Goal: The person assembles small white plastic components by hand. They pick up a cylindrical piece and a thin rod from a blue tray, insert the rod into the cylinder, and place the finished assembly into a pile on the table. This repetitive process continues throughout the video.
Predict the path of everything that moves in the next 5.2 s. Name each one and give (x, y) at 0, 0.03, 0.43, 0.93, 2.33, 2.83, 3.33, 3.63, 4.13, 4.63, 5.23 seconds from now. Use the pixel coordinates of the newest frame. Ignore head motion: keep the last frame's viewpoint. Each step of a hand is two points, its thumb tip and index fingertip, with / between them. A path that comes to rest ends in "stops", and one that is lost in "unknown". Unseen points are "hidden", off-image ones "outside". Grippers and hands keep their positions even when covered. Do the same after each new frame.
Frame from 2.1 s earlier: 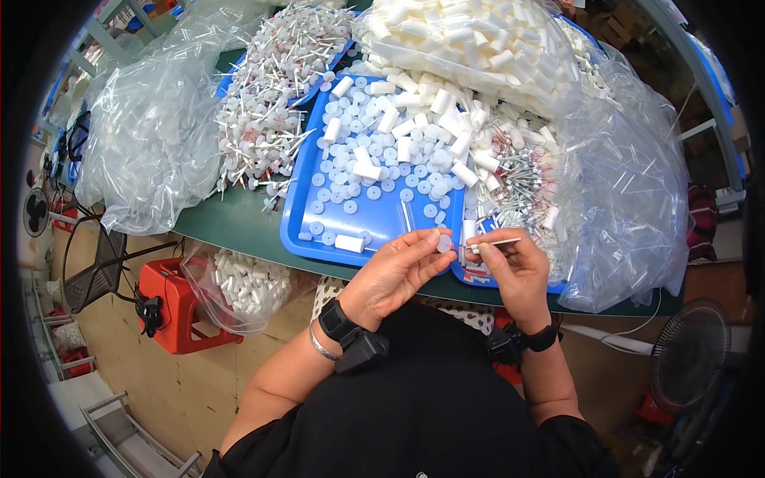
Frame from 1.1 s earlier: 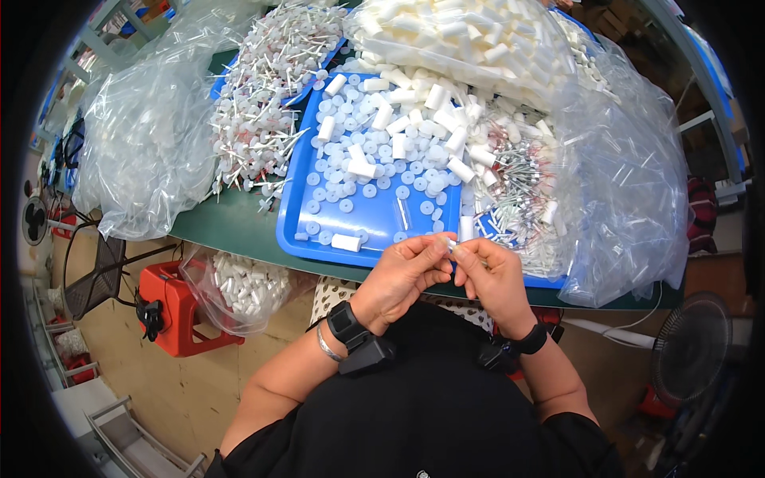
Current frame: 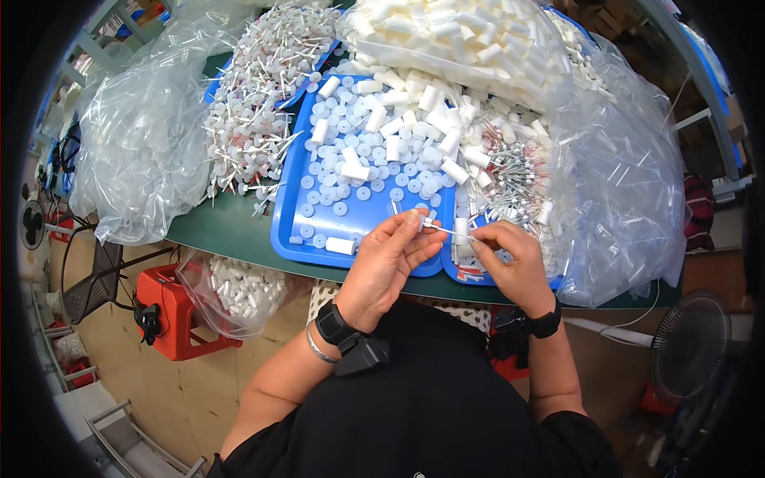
translucent plastic disc: (422, 221) (422, 221) (436, 232) hidden hidden hidden hidden hidden hidden hidden hidden
translucent plastic disc: hidden hidden hidden hidden (409, 233) (443, 242) (445, 246) (440, 242) (442, 246) (445, 242) (424, 229)
thin white rod with red wire: hidden hidden hidden hidden (517, 229) (494, 232) (496, 229) (489, 246) (468, 253) (456, 251) (444, 245)
left hand: (411, 214)/(428, 213) (412, 214)/(428, 213) (424, 226)/(438, 221) (244, 137)/(269, 133) (412, 242)/(416, 229) (429, 238)/(441, 234) (430, 239)/(446, 235) (426, 235)/(441, 232) (433, 242)/(445, 236) (436, 243)/(453, 243) (412, 222)/(428, 220)
right hand: (478, 246)/(477, 236) (478, 247)/(477, 237) (465, 246)/(460, 241) (510, 224)/(506, 210) (513, 232)/(512, 226) (490, 236)/(488, 228) (490, 232)/(489, 223) (483, 249)/(484, 241) (468, 260)/(469, 251) (458, 257)/(454, 246) (489, 231)/(491, 233)

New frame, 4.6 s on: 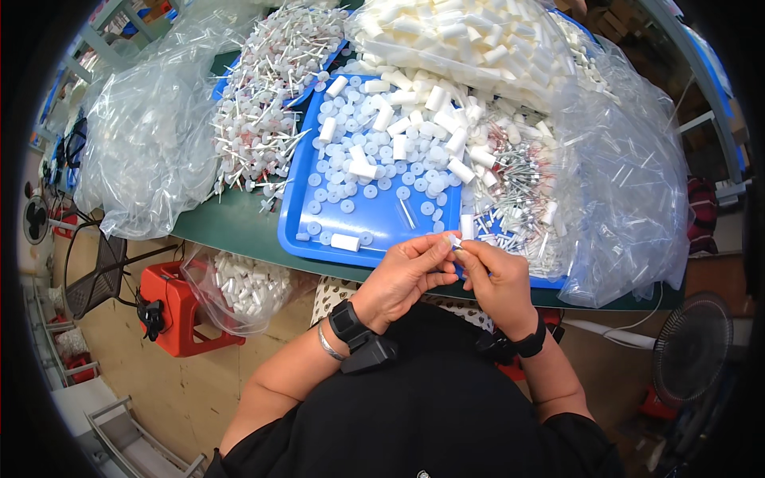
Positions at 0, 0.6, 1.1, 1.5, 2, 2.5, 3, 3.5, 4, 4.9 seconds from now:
translucent plastic disc: (451, 240) (430, 227) (424, 217) (429, 220) (430, 217) hidden hidden hidden hidden hidden
thin white rod with red wire: (461, 249) (450, 243) (446, 229) (451, 232) (444, 231) hidden hidden hidden hidden hidden
translucent plastic disc: hidden hidden hidden hidden hidden hidden hidden (411, 206) (431, 231) (435, 235)
thin white rod with red wire: hidden hidden hidden hidden hidden hidden hidden (510, 222) (490, 228) (476, 254)
white plastic cylinder: (362, 170) (362, 170) (362, 170) (362, 170) (362, 170) (362, 170) (362, 170) (374, 181) (388, 194) (388, 194)
left hand: (442, 240)/(458, 241) (418, 219)/(434, 218) (413, 213)/(429, 210) (421, 217)/(434, 211) (416, 215)/(428, 208) (356, 205)/(355, 189) (386, 203)/(389, 183) (410, 211)/(411, 192) (417, 222)/(436, 223) (420, 228)/(436, 226)
right hand: (463, 255)/(460, 244) (494, 230)/(496, 232) (481, 240)/(479, 230) (476, 245)/(475, 237) (452, 249)/(449, 232) (519, 237)/(521, 229) (498, 229)/(502, 225) (501, 225)/(498, 219) (478, 233)/(476, 226) (461, 257)/(467, 247)

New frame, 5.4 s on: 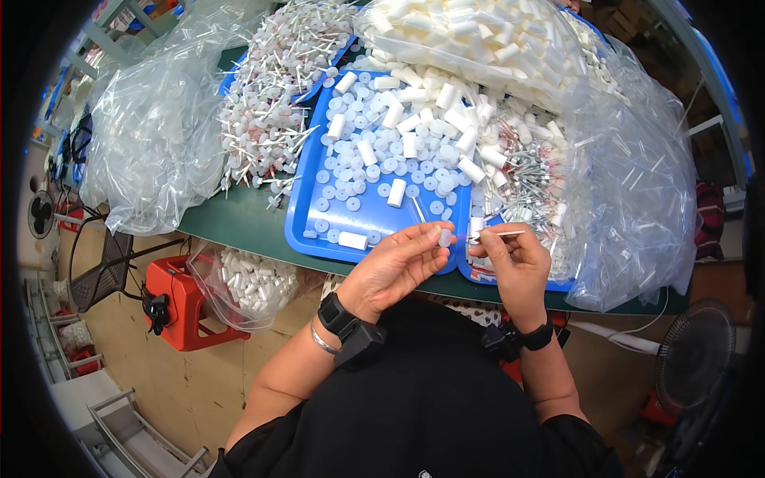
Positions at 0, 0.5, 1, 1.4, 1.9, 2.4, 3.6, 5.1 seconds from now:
translucent plastic disc: (445, 238) (448, 239) (447, 229) (435, 224) (437, 222) (434, 221) (432, 209) hidden
thin white rod with red wire: (498, 235) (462, 245) (457, 240) (456, 242) (458, 235) (456, 231) (450, 221) hidden
left hand: (432, 231)/(449, 229) (438, 233)/(453, 233) (434, 223)/(451, 224) (422, 215)/(439, 220) (426, 217)/(441, 216) (422, 216)/(437, 214) (418, 209)/(430, 199) (429, 206)/(433, 198)
right hand: (484, 238)/(485, 234) (468, 254)/(473, 247) (469, 251)/(464, 243) (507, 228)/(499, 221) (507, 229)/(507, 227) (502, 239)/(502, 236) (477, 233)/(465, 233) (493, 240)/(501, 236)

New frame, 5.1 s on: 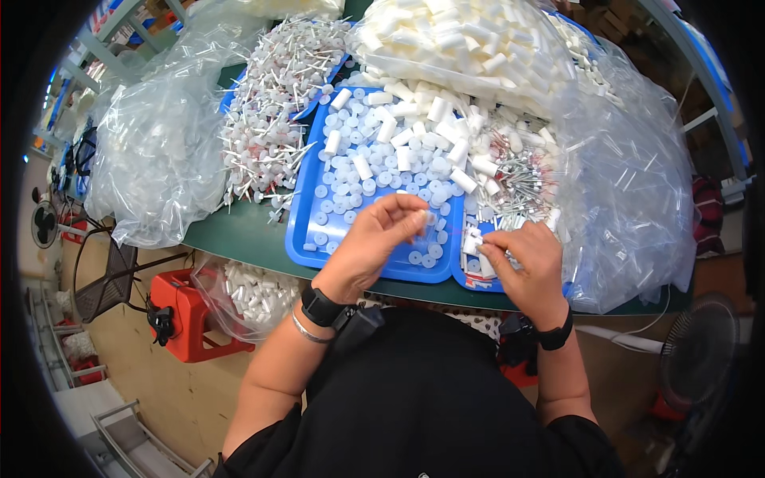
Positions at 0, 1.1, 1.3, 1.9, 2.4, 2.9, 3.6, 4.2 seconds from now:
translucent plastic disc: (427, 217) (437, 237) (437, 239) (439, 241) (449, 246) (423, 226) (426, 231) (433, 230)
thin white rod with red wire: (480, 243) (464, 256) (464, 259) (485, 258) (461, 251) (445, 242) (449, 242) (454, 241)
left hand: (422, 217)/(426, 209) (428, 237)/(439, 226) (430, 237)/(441, 229) (430, 237)/(444, 233) (437, 241)/(453, 238) (411, 222)/(426, 225) (416, 226)/(429, 224) (425, 225)/(435, 224)
right hand: (485, 248)/(493, 243) (473, 260)/(482, 261) (474, 263)/(482, 264) (476, 261)/(482, 258) (459, 262)/(465, 261) (492, 231)/(492, 229) (482, 253)/(483, 251) (480, 258)/(483, 253)

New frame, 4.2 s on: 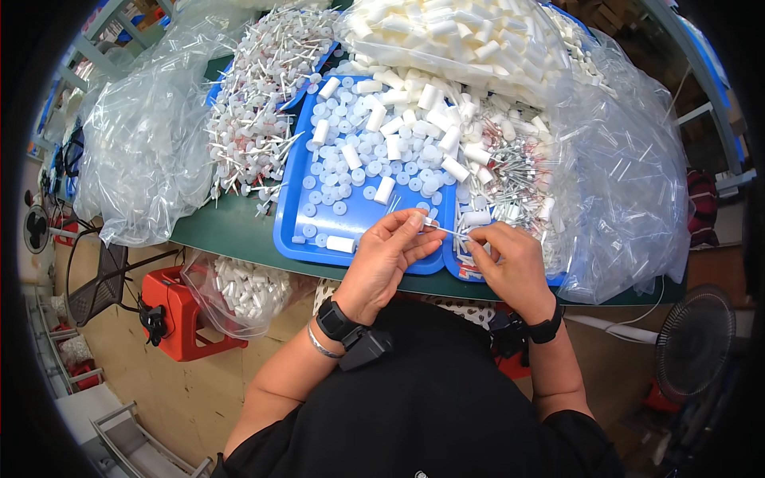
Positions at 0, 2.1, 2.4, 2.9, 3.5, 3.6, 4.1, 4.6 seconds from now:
translucent plastic disc: hidden hidden (372, 195) (419, 228) (422, 231) (424, 233) (436, 241) (442, 243)
thin white rod with red wire: hidden hidden (498, 213) (457, 239) (456, 240) (456, 240) (447, 246) (449, 246)
left hand: (416, 215)/(427, 214) (364, 199)/(362, 190) (379, 202)/(376, 192) (405, 219)/(424, 216) (412, 223)/(428, 220) (416, 225)/(431, 222) (429, 236)/(444, 233) (437, 244)/(451, 241)
right hand: (473, 248)/(476, 243) (503, 208)/(506, 209) (505, 228)/(508, 216) (469, 249)/(471, 242) (469, 249)/(470, 242) (469, 249)/(470, 242) (452, 253)/(458, 249) (450, 254)/(455, 262)

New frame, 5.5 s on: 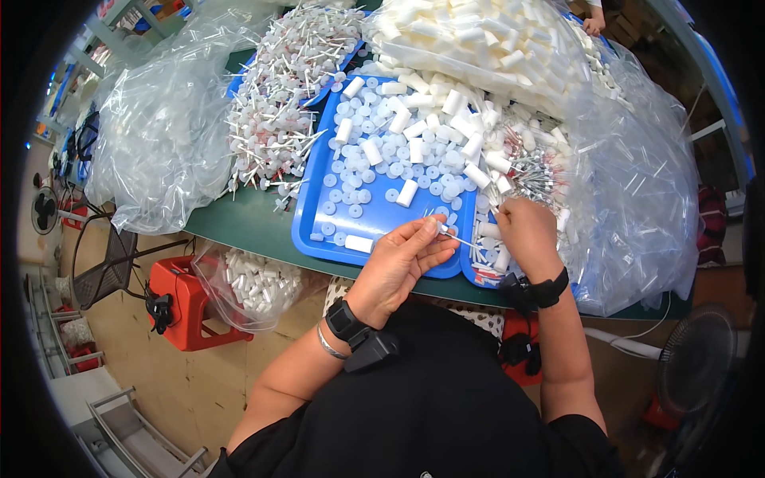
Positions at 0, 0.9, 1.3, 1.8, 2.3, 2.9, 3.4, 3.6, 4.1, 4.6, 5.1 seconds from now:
thin white rod with red wire: hidden hidden hidden hidden hidden (510, 233) (500, 234) (499, 235) (497, 236) (494, 236) (480, 248)
left hand: (428, 221)/(443, 221) (427, 218)/(440, 214) (439, 230)/(450, 223) (315, 145)/(324, 135) (392, 212)/(394, 192) (437, 236)/(450, 220) (437, 235)/(452, 228) (436, 233)/(449, 225) stops
right hand: (501, 214)/(507, 217) (486, 247)/(492, 241) (463, 247)/(462, 248) (541, 227)/(543, 214) (532, 230)/(535, 224) (528, 231)/(523, 224) (512, 236)/(509, 225) (511, 236)/(508, 227) (507, 239)/(508, 231) (506, 239)/(506, 231) (487, 262)/(490, 256)

